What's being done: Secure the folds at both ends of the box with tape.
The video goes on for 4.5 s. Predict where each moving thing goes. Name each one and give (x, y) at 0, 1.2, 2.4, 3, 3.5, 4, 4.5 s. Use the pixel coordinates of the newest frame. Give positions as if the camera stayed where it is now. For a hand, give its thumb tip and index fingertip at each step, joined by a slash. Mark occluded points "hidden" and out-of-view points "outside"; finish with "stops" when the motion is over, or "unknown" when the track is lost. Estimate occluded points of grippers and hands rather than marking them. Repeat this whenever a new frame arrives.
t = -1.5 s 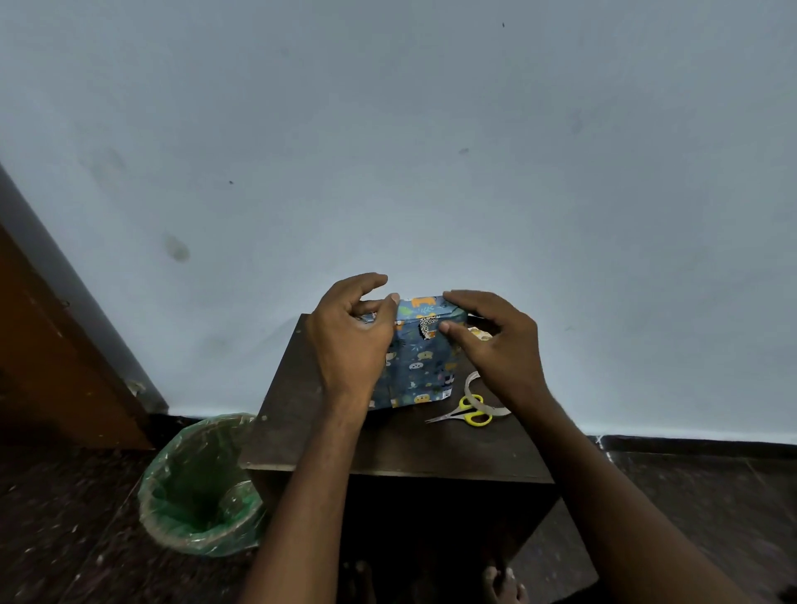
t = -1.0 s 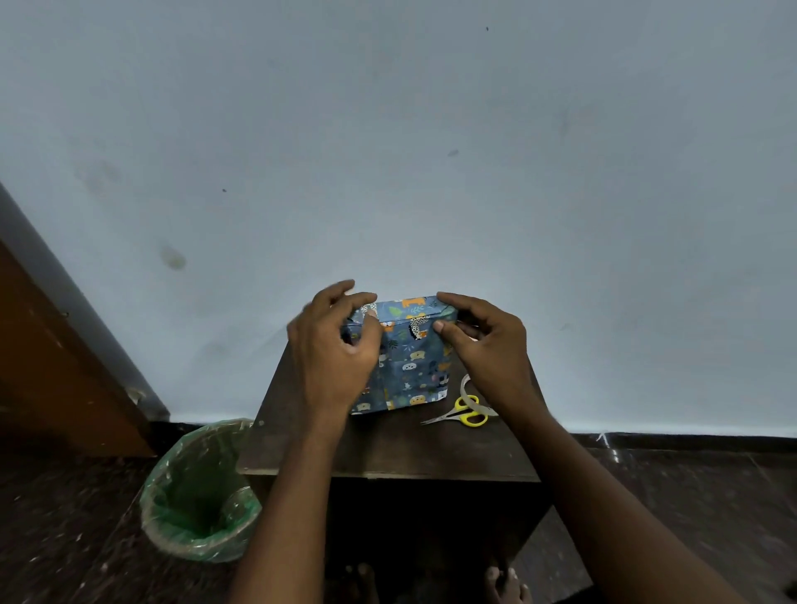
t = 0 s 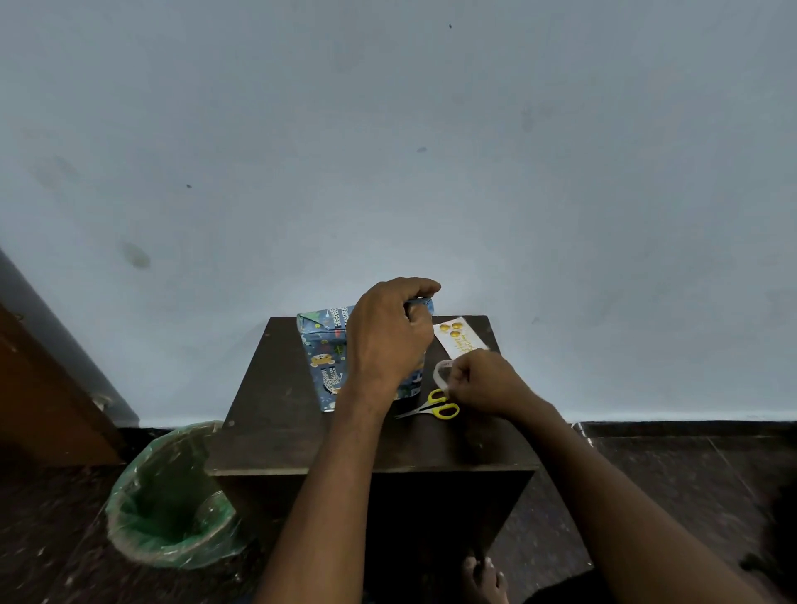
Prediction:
roll of clear tape: (455, 379) (431, 315) (447, 326) (438, 326) (437, 333) stops
left hand: (411, 304)/(435, 283) (413, 275)/(429, 261) (416, 305)/(435, 306) (423, 298)/(427, 296) (412, 286)/(419, 286) (408, 270)/(408, 268) (420, 289)/(412, 264)
right hand: (457, 388)/(461, 397) (442, 352)/(443, 347) (473, 308)/(460, 288) (465, 299)/(456, 280) (442, 307)/(431, 312) (437, 319)/(439, 348) (439, 316)/(435, 346)

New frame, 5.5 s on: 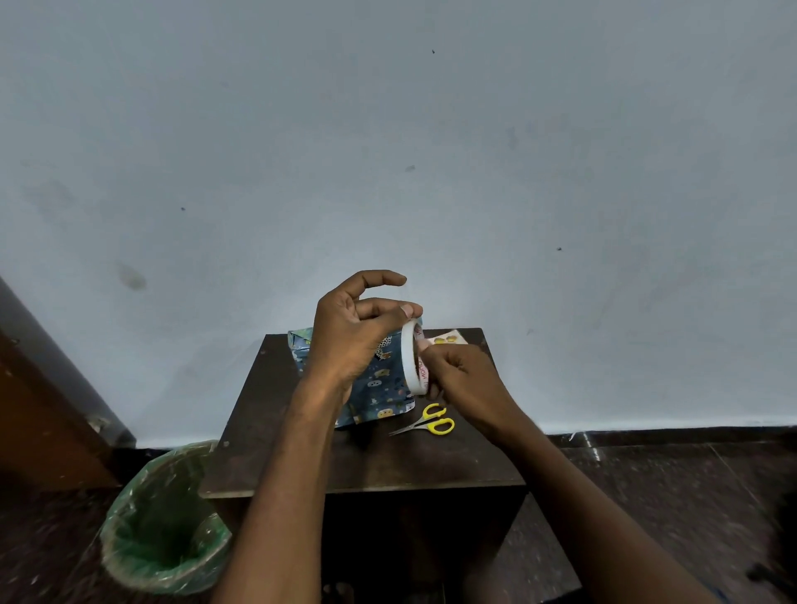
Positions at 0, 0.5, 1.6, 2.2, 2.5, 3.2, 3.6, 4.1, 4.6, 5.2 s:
yellow-handled scissors: (426, 422) (426, 422) (471, 357) (467, 331) (462, 338) (455, 338) (454, 335) (454, 335) (459, 361) (446, 424)
left hand: (410, 309)/(401, 285) (387, 336)/(409, 301) (385, 334)/(412, 301) (387, 333)/(414, 300) (385, 337)/(415, 299) (384, 337)/(415, 299) (387, 336)/(416, 299) (388, 336)/(415, 297) (385, 338)/(412, 292) (415, 332)/(409, 294)
right hand: (423, 335)/(426, 383) (452, 415)/(450, 413) (481, 371)/(482, 363) (476, 350)/(479, 343) (473, 357)/(473, 345) (461, 355)/(466, 343) (461, 349)/(468, 341) (460, 348)/(468, 344) (474, 383)/(471, 363) (454, 395)/(455, 393)

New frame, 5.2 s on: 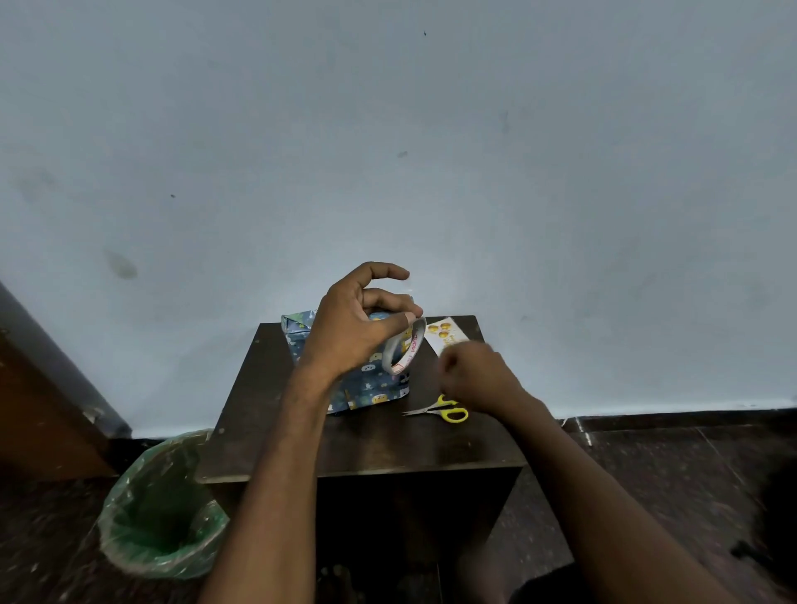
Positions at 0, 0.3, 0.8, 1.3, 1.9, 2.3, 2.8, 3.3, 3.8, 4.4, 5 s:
roll of clear tape: (403, 345) (408, 361) (415, 343) (424, 349) (442, 399) stops
left hand: (408, 317)/(402, 279) (415, 320)/(407, 284) (420, 309)/(391, 259) (410, 310)/(383, 252) (378, 321)/(412, 287) (378, 320)/(411, 282) (390, 327)/(413, 294) (388, 326)/(412, 301) (395, 325)/(413, 309) (386, 317)/(382, 288) (384, 317)/(381, 290)
right hand: (447, 380)/(449, 378) (419, 334)/(416, 326) (443, 317)/(441, 313) (442, 323)/(435, 317) (446, 373)/(436, 371) (407, 335)/(412, 295) (409, 328)/(410, 300) (429, 319)/(412, 304) (414, 310)/(411, 306) (420, 323)/(403, 299) (424, 311)/(423, 300)

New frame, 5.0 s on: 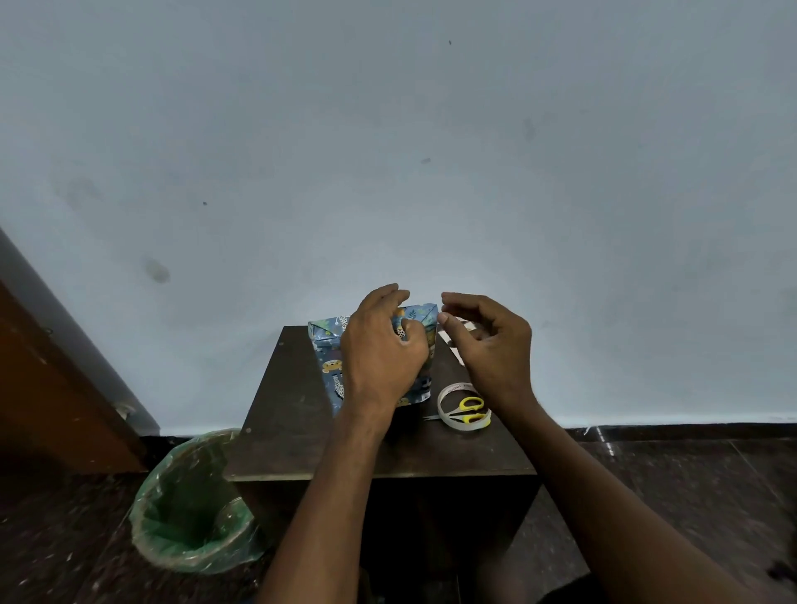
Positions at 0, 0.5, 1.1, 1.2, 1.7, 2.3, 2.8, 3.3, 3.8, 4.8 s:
roll of clear tape: (464, 407) (464, 407) (464, 407) (464, 407) (464, 407) (464, 407) (464, 407) (455, 403) (432, 320) (419, 328)
left hand: (407, 321)/(405, 295) (411, 322)/(410, 295) (405, 327)/(403, 276) (390, 333)/(376, 266) (374, 333)/(338, 292) (371, 322)/(348, 293) (366, 334)/(355, 283) (381, 336)/(365, 291) (382, 321)/(385, 308) (384, 311)/(386, 311)
right hand: (447, 316)/(446, 305) (438, 321)/(431, 310) (422, 341)/(423, 296) (422, 342)/(420, 305) (411, 333)/(430, 277) (382, 342)/(364, 307) (420, 346)/(403, 324) (452, 412)/(443, 393) (433, 348)/(439, 331) (403, 361)/(405, 353)

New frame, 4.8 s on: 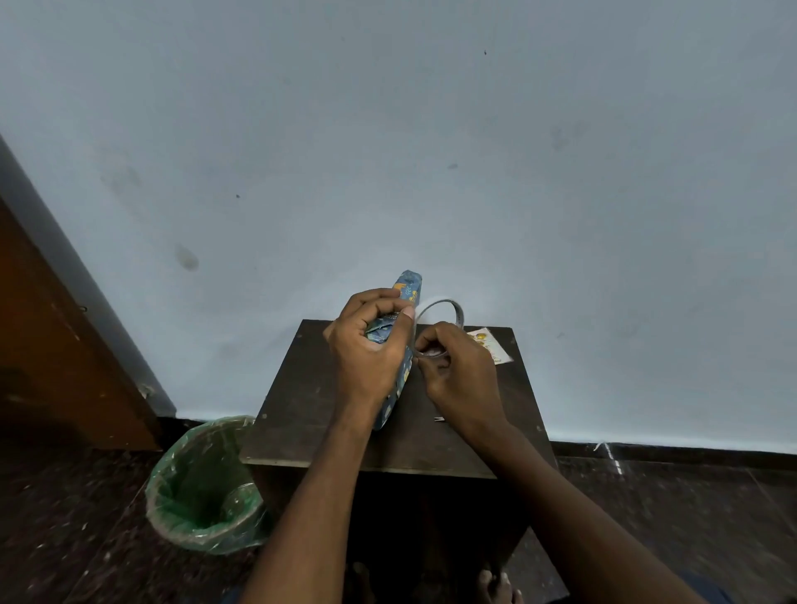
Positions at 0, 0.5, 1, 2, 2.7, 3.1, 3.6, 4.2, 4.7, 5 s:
roll of clear tape: (438, 328) (422, 340) (425, 355) (426, 343) (419, 361) (422, 356) (426, 354) (421, 352) (432, 348) (432, 355)
left hand: (405, 309)/(406, 309) (409, 313)/(420, 313) (409, 314)/(422, 312) (429, 315)/(429, 310) (402, 297)/(412, 299) (413, 312)/(418, 294) (419, 313)/(417, 294) (400, 294)/(403, 296) (420, 314)/(414, 284) (418, 316)/(411, 290)
right hand: (420, 359)/(422, 351) (454, 336)/(439, 331) (443, 332)/(435, 322) (455, 326)/(446, 311) (419, 341)/(409, 337) (423, 334)/(425, 351) (425, 330)/(424, 346) (415, 328)/(416, 350) (421, 329)/(424, 350) (420, 340)/(416, 356)

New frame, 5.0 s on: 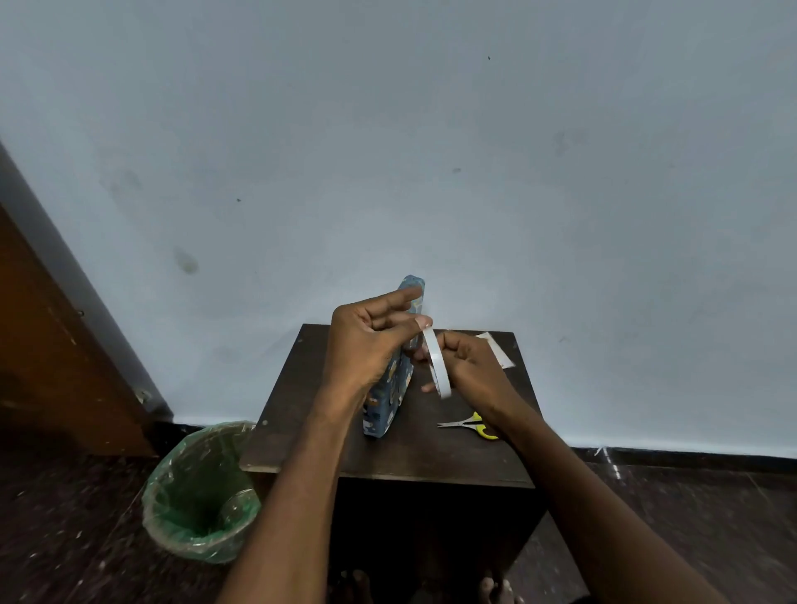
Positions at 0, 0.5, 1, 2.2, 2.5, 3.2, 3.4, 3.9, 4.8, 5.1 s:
roll of clear tape: (437, 361) (429, 371) (423, 372) (429, 374) (428, 374) (430, 374) (424, 373) (414, 375) (424, 381) (427, 371)
yellow-handled scissors: (473, 425) (473, 425) (472, 425) (465, 355) (460, 353) (464, 348) (466, 347) (459, 410) (455, 416) (455, 416)
left hand: (423, 322)/(415, 295) (425, 326)/(424, 302) (420, 328)/(421, 303) (410, 332)/(430, 307) (412, 331)/(429, 306) (412, 333)/(431, 302) (412, 331)/(430, 300) (430, 330)/(425, 289) (431, 333)/(416, 285) (423, 332)/(397, 273)
right hand: (423, 346)/(420, 362) (482, 395)/(472, 404) (492, 425)/(478, 414) (467, 369)/(451, 343) (463, 367)/(445, 339) (471, 360)/(451, 336) (471, 364)/(456, 334) (465, 413)/(463, 404) (433, 353)/(427, 350) (445, 348)/(435, 336)

